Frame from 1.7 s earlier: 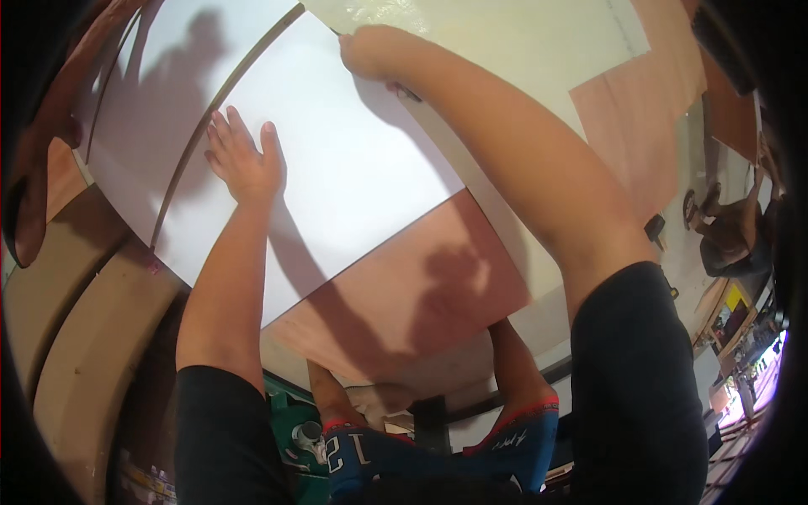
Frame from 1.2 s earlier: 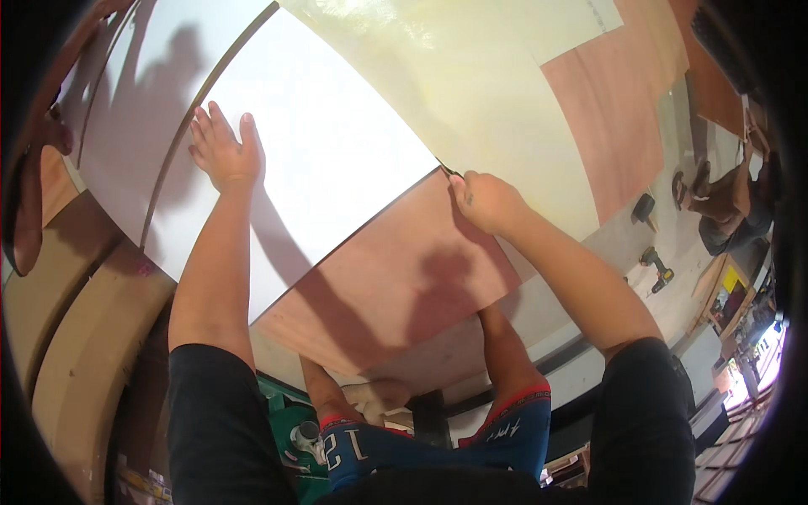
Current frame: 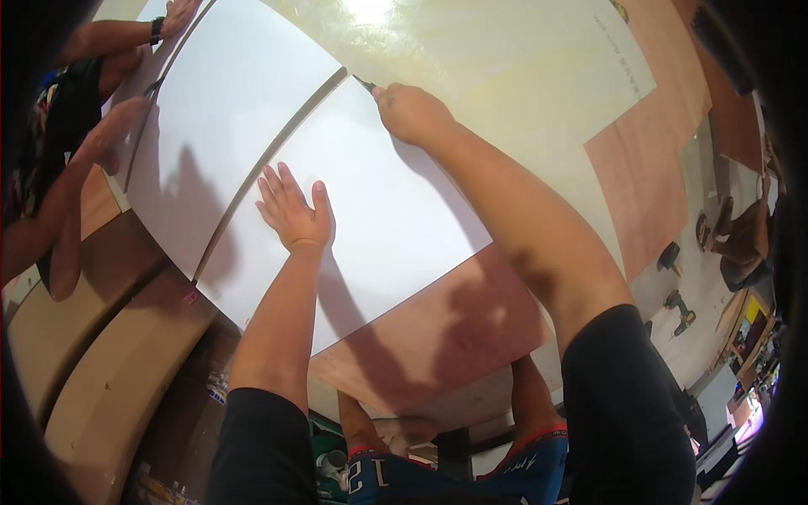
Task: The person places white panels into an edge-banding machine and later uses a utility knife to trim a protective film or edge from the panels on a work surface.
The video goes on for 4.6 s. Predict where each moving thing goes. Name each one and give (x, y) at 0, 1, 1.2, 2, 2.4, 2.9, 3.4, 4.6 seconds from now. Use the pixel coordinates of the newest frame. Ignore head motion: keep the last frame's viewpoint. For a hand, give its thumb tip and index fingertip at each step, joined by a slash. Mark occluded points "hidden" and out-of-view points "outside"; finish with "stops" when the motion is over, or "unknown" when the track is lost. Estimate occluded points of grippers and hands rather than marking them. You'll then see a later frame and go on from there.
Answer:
black utility knife: (370, 87) (392, 99) (366, 85) (374, 88) (370, 82) (500, 241) (510, 260) (466, 248)
right hand: (378, 89)/(391, 110) (399, 100)/(410, 123) (376, 88)/(386, 112) (380, 95)/(394, 118) (382, 96)/(393, 117) (502, 247)/(513, 257) (515, 267)/(527, 277) (438, 248)/(444, 243)

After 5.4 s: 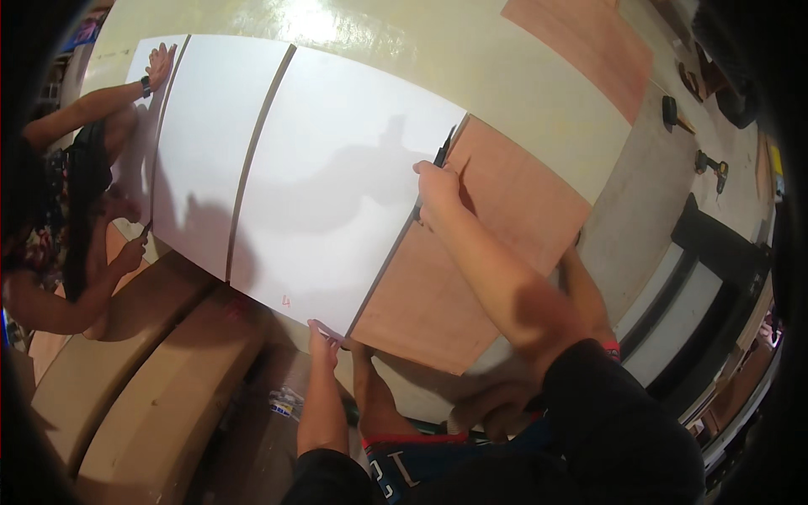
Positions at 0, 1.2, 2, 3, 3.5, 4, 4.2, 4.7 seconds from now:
black utility knife: (441, 157) (461, 159) (436, 178) (472, 146) (337, 54) (323, 55) stops
white panel marked with a red 4: (338, 187) (341, 182) (319, 189) (335, 167) stops
left hand: (309, 317)/(320, 320) (312, 323)/(321, 323) (360, 290)/(327, 255) (333, 151)/(300, 129) (333, 98)/(302, 79) unknown
right hand: (417, 164)/(422, 163) (437, 156)/(442, 153) (415, 174)/(417, 164) (464, 153)/(464, 161) (345, 57)/(358, 68) (329, 54)/(343, 66) stops

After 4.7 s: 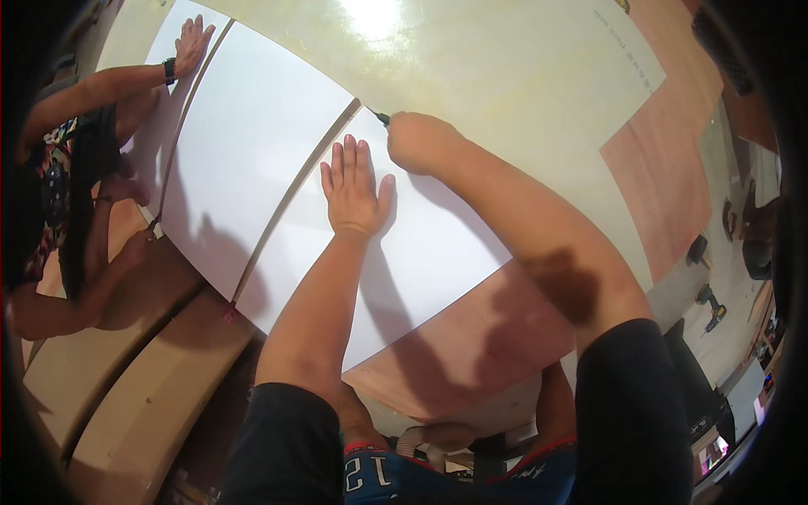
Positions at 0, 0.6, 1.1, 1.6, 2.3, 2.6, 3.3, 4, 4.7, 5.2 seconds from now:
black utility knife: (384, 120) (394, 118) (382, 117) (385, 118) (413, 129) (394, 122) (511, 250) (528, 310) (537, 420) (464, 278)
right hand: (395, 133)/(407, 142) (403, 126)/(413, 135) (390, 127)/(403, 135) (397, 137)/(403, 136) (420, 140)/(434, 145) (405, 138)/(414, 140) (510, 266)/(522, 265) (524, 336)/(527, 304) (532, 417)/(531, 415) (455, 294)/(465, 280)

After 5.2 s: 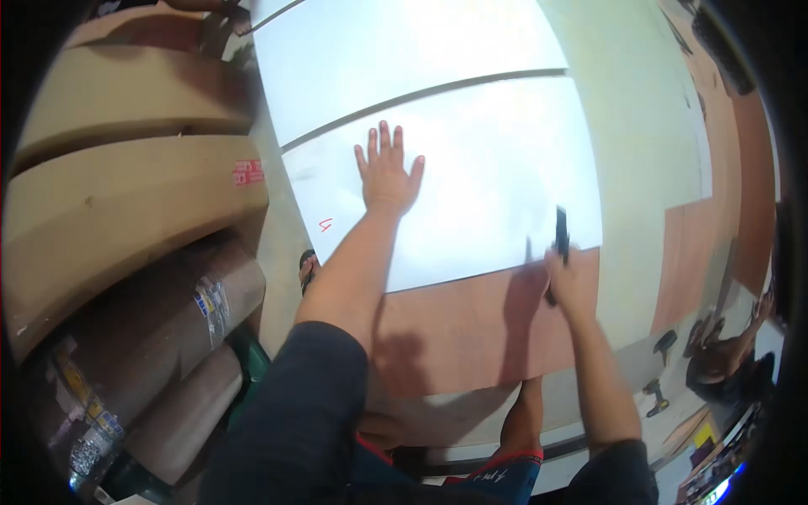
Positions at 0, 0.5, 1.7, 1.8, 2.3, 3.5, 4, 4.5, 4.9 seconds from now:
black utility knife: (562, 242) (519, 133) (505, 147) (485, 136) (444, 135) (490, 89) (554, 82) (556, 82) (561, 83)
left hand: (420, 159)/(396, 128) (433, 167)/(410, 135) (496, 170)/(489, 152) (477, 157)/(469, 142) (435, 150)/(433, 121) (483, 98)/(470, 96) (549, 85)/(529, 90) (550, 82)/(531, 88) (558, 83)/(535, 90)
right hand: (551, 251)/(556, 247) (508, 139)/(525, 154) (544, 145)/(573, 131) (543, 146)/(572, 131) (542, 140)/(572, 126) (544, 140)/(575, 136) (541, 141)/(573, 136) unknown

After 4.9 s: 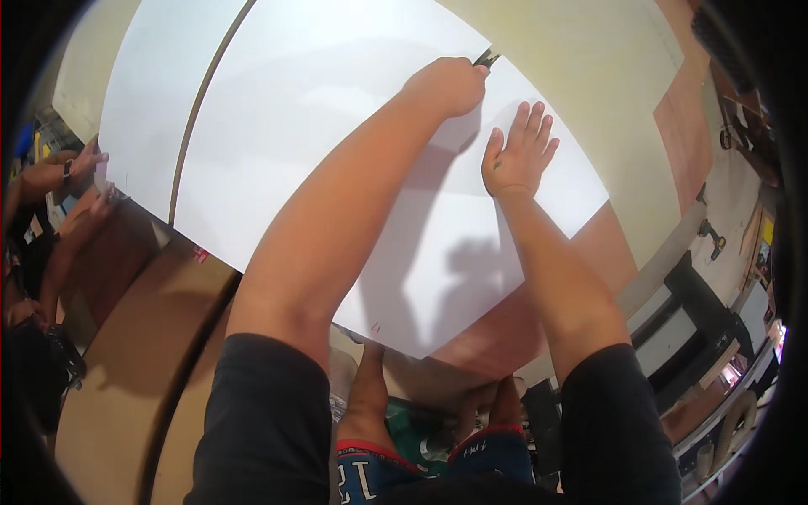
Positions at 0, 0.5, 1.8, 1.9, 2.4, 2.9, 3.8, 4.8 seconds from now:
black utility knife: (484, 62) (488, 59) (460, 77) (477, 68) (483, 63) (486, 62) (482, 64) (356, 221)
left hand: (482, 69)/(461, 86) (480, 72)/(471, 91) (449, 85)/(431, 107) (472, 77)/(455, 95) (477, 72)/(464, 86) (482, 69)/(468, 92) (479, 73)/(465, 91) (350, 233)/(337, 244)

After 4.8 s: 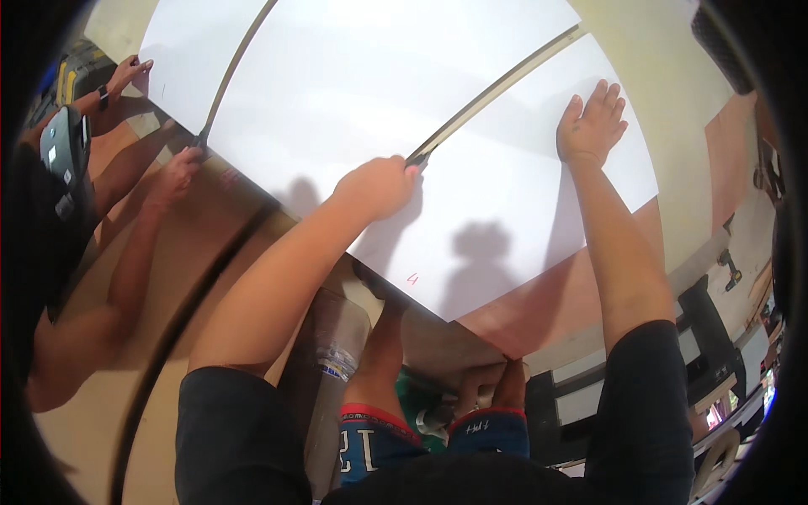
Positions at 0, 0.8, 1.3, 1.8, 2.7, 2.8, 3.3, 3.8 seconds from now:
black utility knife: (418, 159) (535, 54) (569, 36) (561, 41) (564, 40) (567, 39) (572, 38) (549, 51)
left hand: (411, 170)/(392, 181) (534, 60)/(508, 73) (568, 39)/(544, 59) (554, 54)/(538, 64) (561, 42)/(539, 61) (565, 43)/(543, 62) (571, 46)/(550, 63) (551, 63)/(529, 75)

